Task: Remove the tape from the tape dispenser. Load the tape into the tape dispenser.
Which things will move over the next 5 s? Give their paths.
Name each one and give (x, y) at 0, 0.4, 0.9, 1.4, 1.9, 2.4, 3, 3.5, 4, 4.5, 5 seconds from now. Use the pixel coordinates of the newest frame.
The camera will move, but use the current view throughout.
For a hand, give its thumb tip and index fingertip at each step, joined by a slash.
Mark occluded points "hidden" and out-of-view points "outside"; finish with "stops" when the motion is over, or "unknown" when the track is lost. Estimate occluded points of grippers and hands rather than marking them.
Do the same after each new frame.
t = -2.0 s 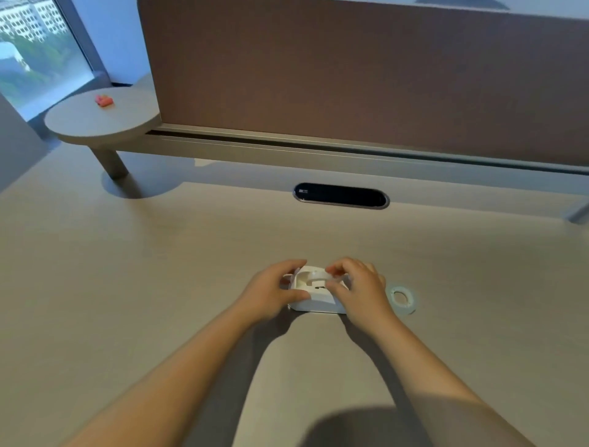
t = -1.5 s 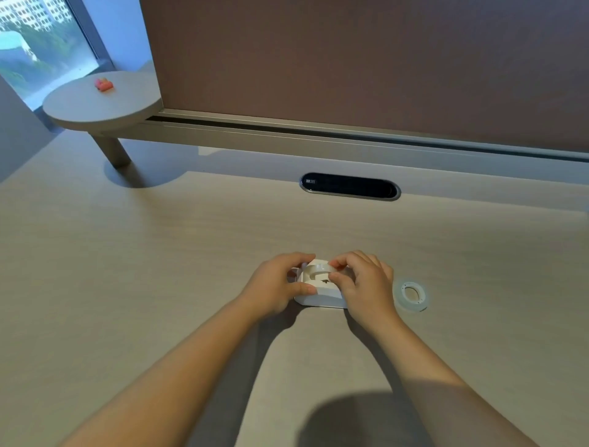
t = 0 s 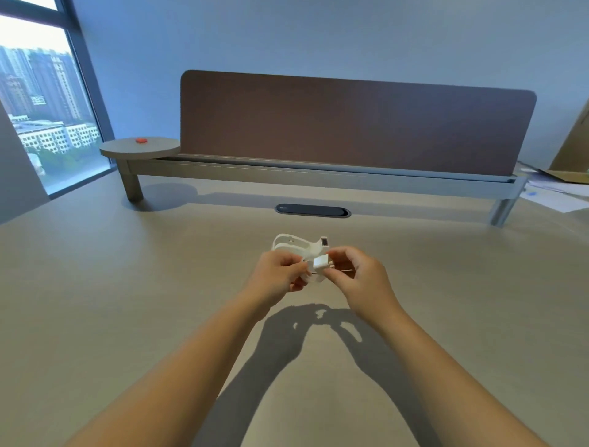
thin white tape ring: (309, 270) (302, 291) (304, 293) stops
white plastic dispenser spindle: (321, 263) (344, 267) (378, 267) (400, 271) (383, 263) (361, 273) (342, 273) (338, 278) (335, 276) (319, 266) (304, 252)
full roll of clear tape: (358, 263) (358, 263) (358, 263) (362, 266) (369, 267) (354, 272) (343, 273) (338, 277) (335, 274) (319, 270) (313, 266)
left hand: (308, 260)/(314, 267) (298, 273)/(298, 275) (342, 257)/(347, 246) (355, 265)/(355, 262) (365, 255)/(381, 264) (351, 263)/(357, 274) (337, 260)/(343, 266) (335, 273)/(331, 271) (332, 268)/(328, 268) (319, 259)/(320, 259) (308, 264)/(312, 253)
right hand: (319, 261)/(318, 250) (342, 267)/(345, 256) (378, 268)/(380, 260) (397, 273)/(400, 265) (380, 265)/(387, 251) (356, 271)/(358, 261) (345, 265)/(342, 267) (338, 270)/(339, 270) (337, 266)/(336, 269) (330, 260)/(327, 261) (323, 259)/(318, 264)

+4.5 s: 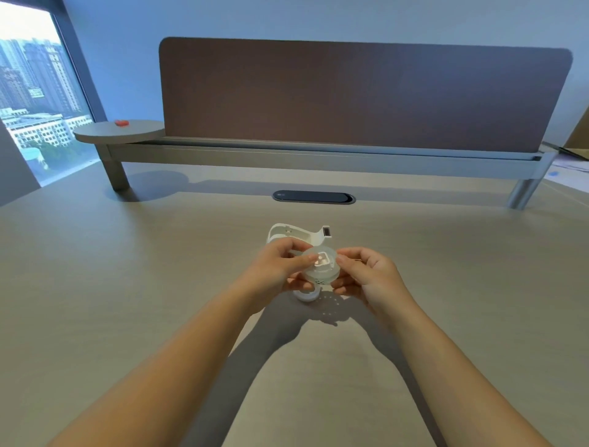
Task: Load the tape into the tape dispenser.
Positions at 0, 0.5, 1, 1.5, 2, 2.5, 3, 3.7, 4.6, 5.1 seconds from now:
white plastic dispenser spindle: (321, 261) (303, 245) (286, 230) (287, 226) (291, 235) stops
full roll of clear tape: (321, 265) (314, 260) (286, 228) (288, 222) (292, 231) stops
left hand: (321, 253)/(322, 252) (308, 258)/(312, 246) (279, 217)/(279, 214) (282, 212)/(284, 209) (288, 223)/(287, 218) (283, 221)/(287, 222) (279, 214)/(283, 214) (285, 241)/(281, 221) stops
right hand: (333, 253)/(330, 254) (326, 253)/(319, 259) (322, 234)/(319, 226) (296, 245)/(304, 219) (296, 244)/(305, 221) (296, 244)/(303, 224) (311, 214)/(308, 213) (308, 215)/(304, 215) (308, 217)/(322, 231) (328, 229)/(342, 239)

